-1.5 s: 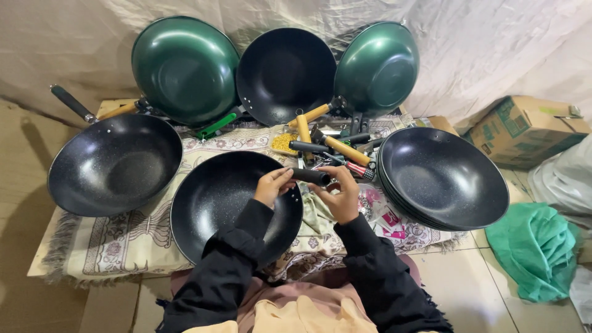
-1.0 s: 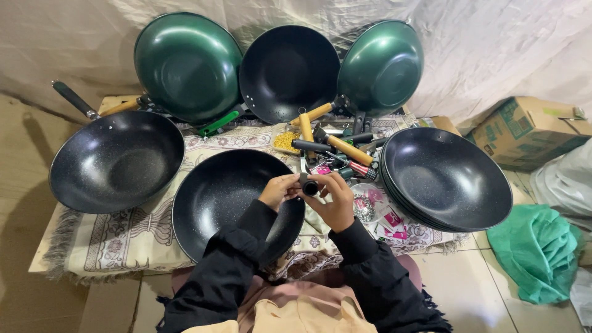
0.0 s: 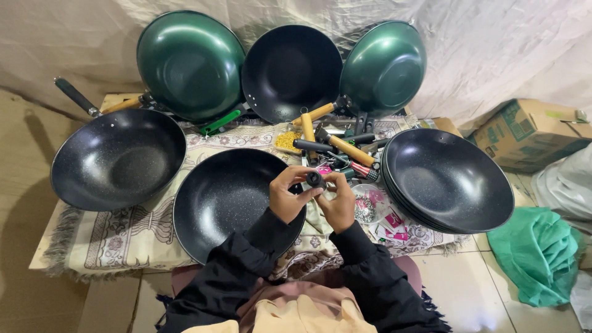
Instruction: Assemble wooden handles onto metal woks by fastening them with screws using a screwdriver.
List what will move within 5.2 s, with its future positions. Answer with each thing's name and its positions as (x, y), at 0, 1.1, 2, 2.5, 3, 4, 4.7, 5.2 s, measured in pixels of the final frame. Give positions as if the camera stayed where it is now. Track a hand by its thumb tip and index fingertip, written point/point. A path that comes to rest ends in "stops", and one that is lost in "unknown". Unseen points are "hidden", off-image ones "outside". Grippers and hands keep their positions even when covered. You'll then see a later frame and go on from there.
black tubular wok handle: (314, 180) (342, 180) (340, 190) (338, 191) (338, 192) (334, 192) (340, 190) (343, 189)
left hand: (326, 189)/(316, 170) (321, 193)/(316, 184) (317, 200)/(311, 191) (320, 202)/(314, 193) (319, 202)/(315, 194) (320, 203)/(316, 192) (330, 204)/(324, 185) (333, 201)/(324, 188)
right hand: (315, 190)/(325, 179) (336, 190)/(340, 171) (339, 199)/(337, 183) (337, 200)/(333, 187) (335, 201)/(330, 188) (343, 200)/(338, 180) (354, 193)/(352, 180) (360, 173)/(350, 168)

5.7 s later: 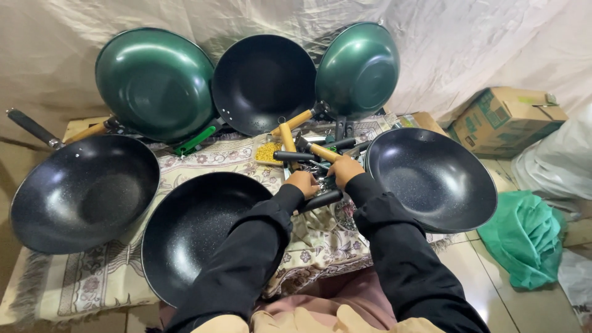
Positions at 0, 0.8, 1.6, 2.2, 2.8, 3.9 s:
long eye screw with green end cap: (325, 174) (322, 166) (334, 157) (324, 167) (318, 173) (317, 191)
left hand: (319, 188)/(315, 186) (317, 156)/(312, 166) (299, 189)/(303, 191) (305, 214)/(311, 205) (299, 211)/(303, 199) (310, 202)/(311, 201)
right hand: (335, 176)/(326, 178) (321, 175)/(313, 156) (331, 161)/(335, 154) (324, 174)/(334, 142) (313, 187)/(347, 141) (334, 176)/(331, 162)

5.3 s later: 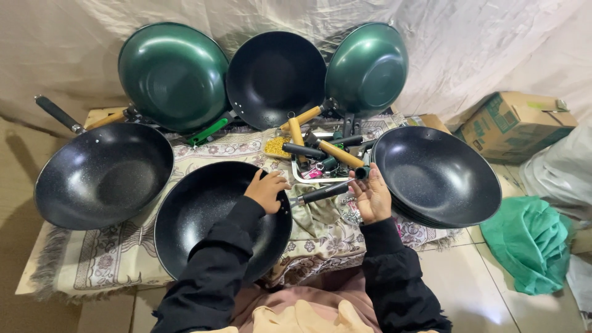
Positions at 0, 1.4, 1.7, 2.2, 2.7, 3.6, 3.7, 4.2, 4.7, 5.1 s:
black speckled wok: (223, 224) (220, 267) stops
black tubular wok handle: (325, 192) (297, 182) (299, 181) (303, 183) stops
long eye screw with green end cap: (361, 173) (353, 176) (350, 176) (353, 170) (360, 145) (325, 162) stops
left hand: (278, 202)/(288, 189) (264, 212)/(267, 201) (295, 202)/(285, 189) (296, 199)/(286, 194) stops
right hand: (374, 170)/(372, 164) (365, 170)/(365, 167) (362, 170)/(363, 167) (365, 163)/(371, 158) (369, 135)/(383, 129) (329, 158)/(334, 147) (326, 160)/(332, 148) (323, 166)/(331, 148) (323, 169)/(337, 150) (321, 169)/(333, 147)

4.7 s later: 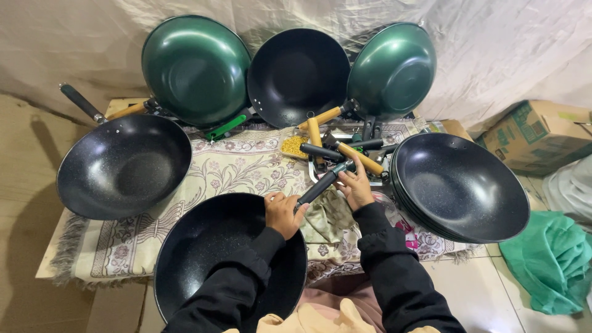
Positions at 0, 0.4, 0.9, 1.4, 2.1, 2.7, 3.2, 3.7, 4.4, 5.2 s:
right hand: (339, 173)/(355, 155) (337, 174)/(351, 152) (336, 169)/(352, 151) (342, 168)/(346, 156) (340, 170)/(343, 167) (338, 173)/(353, 154) (349, 171)/(354, 154) (354, 164)/(352, 154) stops

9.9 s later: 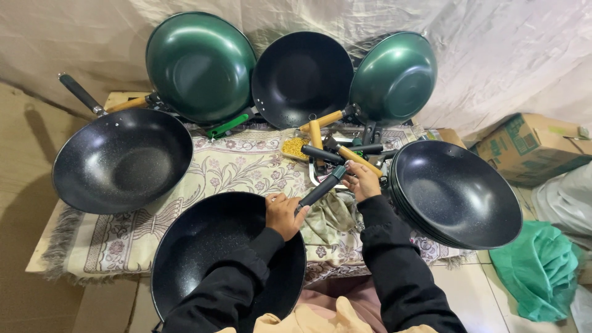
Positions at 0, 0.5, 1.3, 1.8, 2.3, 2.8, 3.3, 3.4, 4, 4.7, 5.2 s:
right hand: (349, 160)/(349, 163) (352, 160)/(352, 165) (350, 160)/(350, 160) (349, 172)/(355, 158) (353, 167)/(355, 161) (353, 169)/(355, 163) (355, 169)/(353, 165) (354, 172)/(352, 166) (350, 176)/(350, 165) (355, 173)/(353, 164) (353, 170)/(352, 167)

